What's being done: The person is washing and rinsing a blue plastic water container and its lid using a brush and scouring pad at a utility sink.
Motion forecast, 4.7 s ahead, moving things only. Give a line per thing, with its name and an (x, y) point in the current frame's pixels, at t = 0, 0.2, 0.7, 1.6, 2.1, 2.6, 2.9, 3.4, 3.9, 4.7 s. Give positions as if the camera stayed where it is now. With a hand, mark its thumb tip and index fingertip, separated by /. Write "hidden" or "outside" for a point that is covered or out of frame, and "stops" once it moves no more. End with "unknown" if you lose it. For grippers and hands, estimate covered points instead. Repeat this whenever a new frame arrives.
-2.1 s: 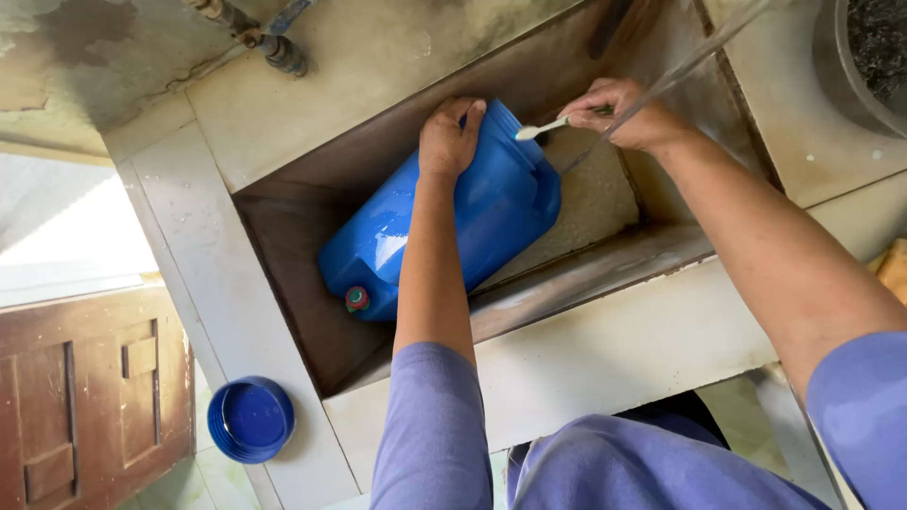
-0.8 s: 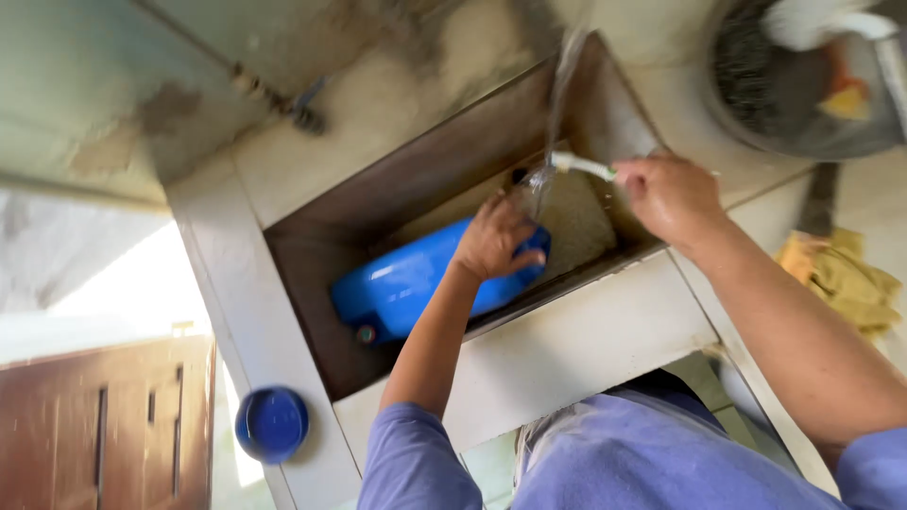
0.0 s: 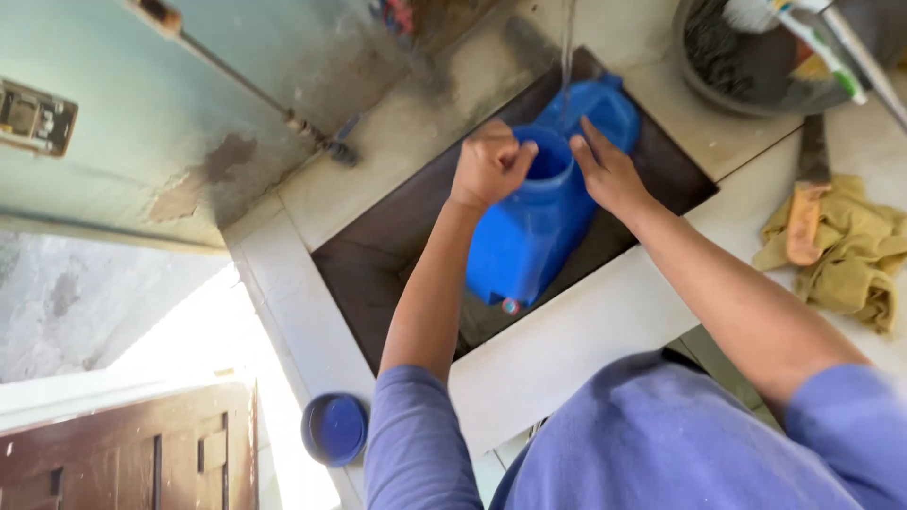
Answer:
blue plastic water container: (546, 205) (550, 210) (561, 216) (572, 208) (576, 207) (556, 211) (559, 216) (555, 214) stops
white and green toothbrush: (819, 51) (819, 51) (819, 51) (825, 49) (578, 157) (532, 155) (553, 157) (557, 162) (546, 155) (558, 159)
left hand: (539, 155)/(508, 173) (524, 158)/(508, 178) (538, 125)/(536, 146) (526, 150)/(529, 150) (495, 131)/(532, 145) (495, 131)/(533, 146) (498, 133)/(538, 146) (501, 133)/(540, 146) stops
right hand: (572, 142)/(578, 124) (545, 165)/(552, 144) (574, 132)/(557, 137) (819, 65)/(833, 46) (612, 152)/(607, 155) (580, 149)/(583, 145) (605, 153)/(605, 151) (607, 154)/(606, 153) (588, 144)/(602, 141) (599, 152)/(612, 147)

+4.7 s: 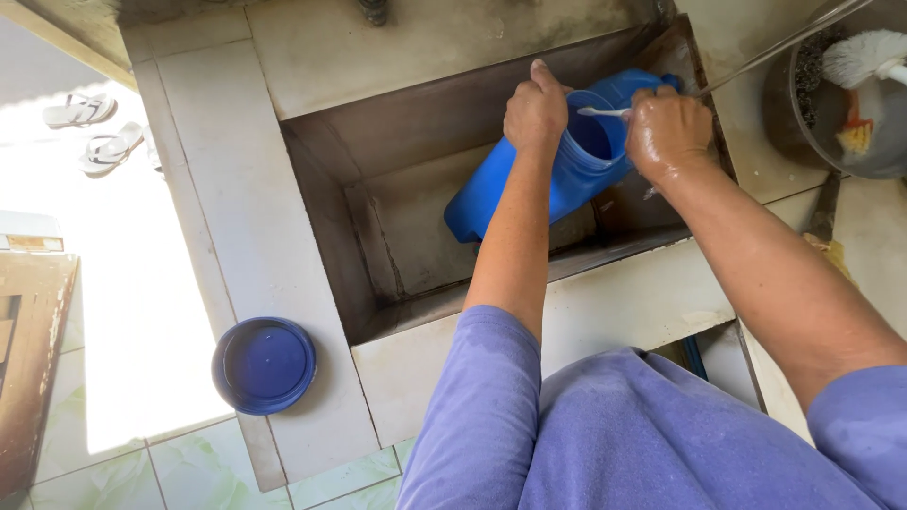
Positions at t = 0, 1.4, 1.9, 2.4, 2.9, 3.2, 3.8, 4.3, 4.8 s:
white and green toothbrush: (621, 113) (602, 127) (613, 125) (587, 111) (595, 109) (599, 115) (588, 101) (589, 92) (602, 110)
right hand: (623, 118)/(637, 116) (599, 131)/(602, 123) (618, 125)/(620, 119) (597, 120)/(601, 111) (604, 119)/(606, 108) (603, 133)/(605, 111) (618, 116)/(611, 111) (628, 117)/(628, 117) (623, 124)/(621, 117)

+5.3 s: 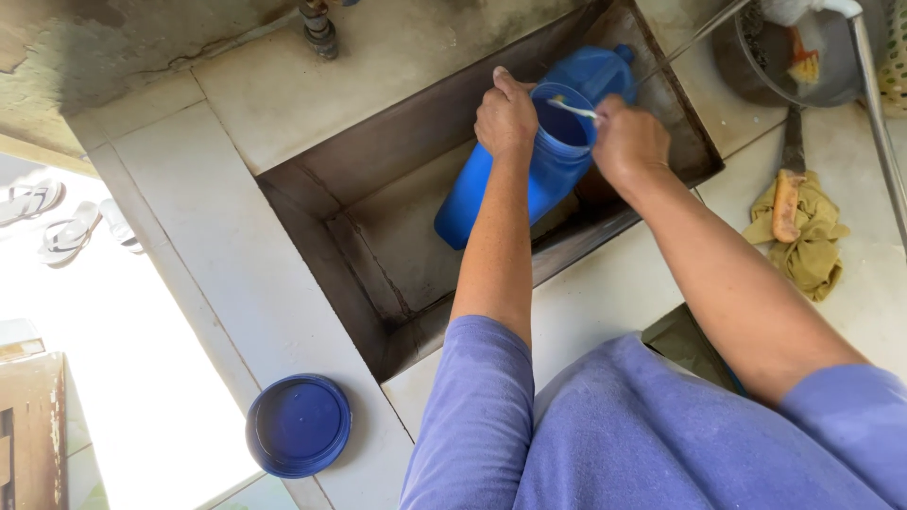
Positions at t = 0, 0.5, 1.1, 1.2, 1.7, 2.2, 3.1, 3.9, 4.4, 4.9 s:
blue plastic water container: (541, 153) (540, 151) (539, 152) (538, 153) (532, 162) (527, 154) (534, 158) (579, 123) (599, 124) (627, 120)
white and green toothbrush: (590, 113) (605, 103) (605, 111) (600, 118) (545, 93) (599, 125) (567, 87) (905, 28) stops
left hand: (498, 67)/(532, 88) (499, 66)/(530, 88) (491, 66)/(529, 87) (490, 68)/(529, 88) (485, 76)/(519, 94) (482, 70)/(520, 88) (478, 75)/(518, 91) (498, 54)/(526, 78) (625, 177)/(593, 174) (743, 114)/(633, 130)
right hand: (600, 120)/(598, 116) (622, 110)/(618, 110) (622, 105)/(614, 96) (622, 102)/(613, 98) (577, 80)/(583, 83) (629, 108)/(630, 111) (600, 85)/(597, 92) (776, 73)/(796, 51) (649, 69)/(637, 57) (661, 71)/(606, 83)

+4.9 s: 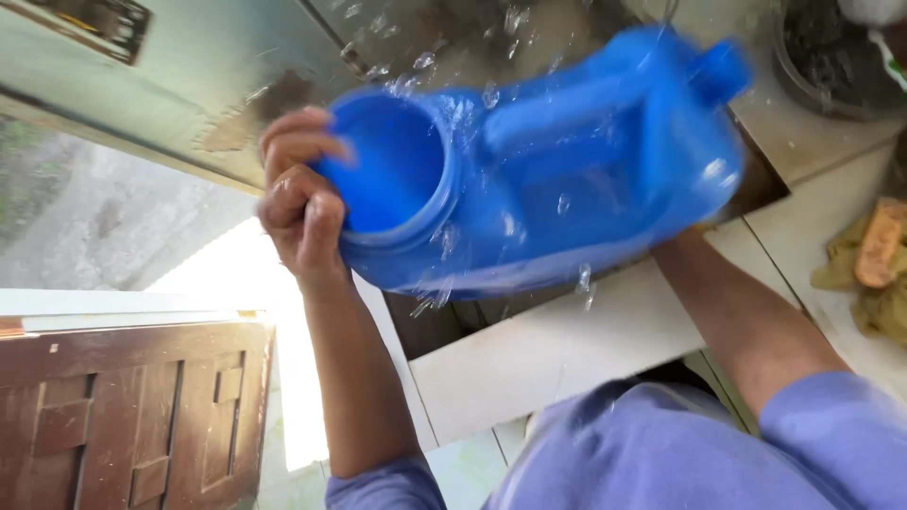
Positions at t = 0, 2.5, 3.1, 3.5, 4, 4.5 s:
blue plastic water container: (531, 177) (591, 167) (736, 157) (803, 125) (799, 136) (787, 136)
left hand: (352, 201)/(344, 206) (453, 200)/(452, 178) outside outside outside outside
right hand: (654, 118)/(620, 129) (702, 205)/(784, 122) (844, 294)/(830, 253) (855, 275)/(819, 242) (851, 281)/(831, 255) (842, 276)/(837, 252)

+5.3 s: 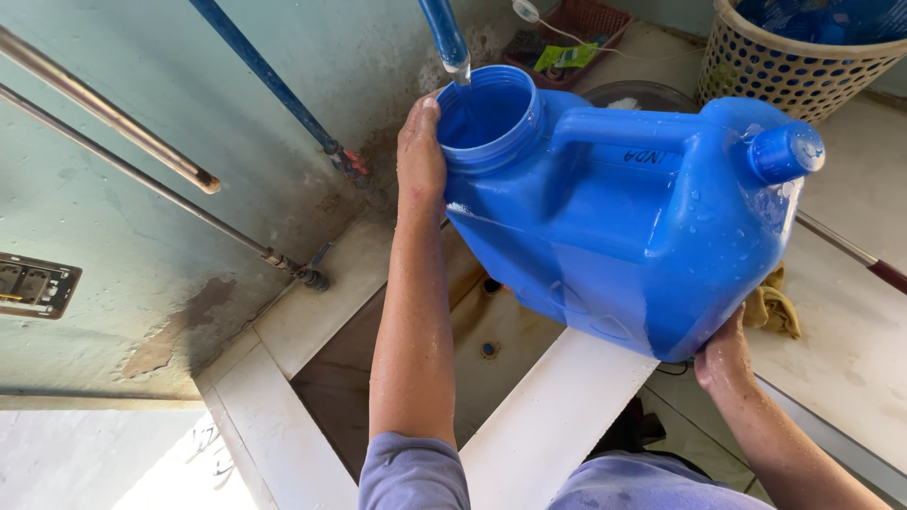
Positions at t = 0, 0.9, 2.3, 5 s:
blue plastic water container: (616, 220) (624, 216) (626, 215) (548, 326)
left hand: (429, 103)/(452, 89) (424, 108)/(446, 94) (421, 113)/(440, 99) (484, 398)/(506, 379)

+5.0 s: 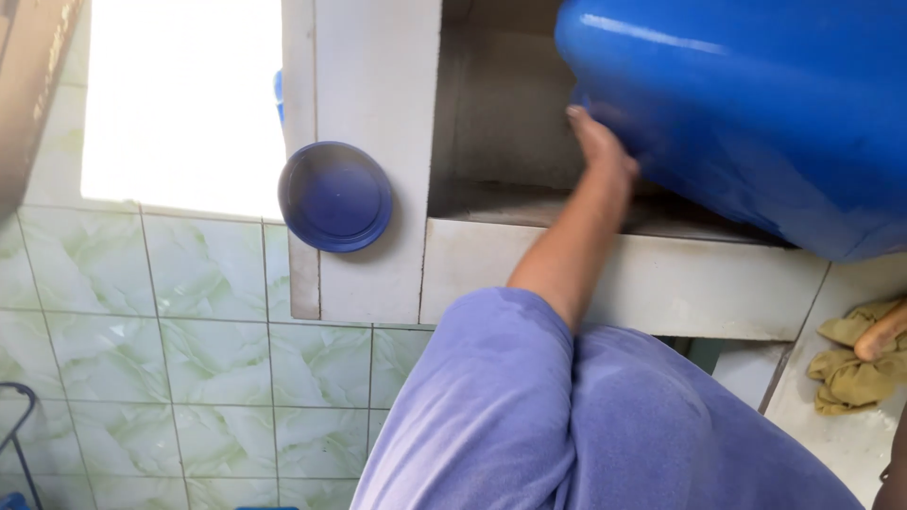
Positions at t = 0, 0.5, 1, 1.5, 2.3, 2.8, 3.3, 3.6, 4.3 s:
blue plastic water container: (751, 106) (688, 99) (690, 97) (646, 4) outside outside outside outside outside
left hand: (571, 105)/(599, 101) (619, 133)/(622, 159) (583, 123)/(619, 136) (482, 9)/(530, 2) outside (480, 30)/(461, 17) (528, 16)/(491, 23) (546, 22)/(500, 21) (588, 26)/(540, 18)

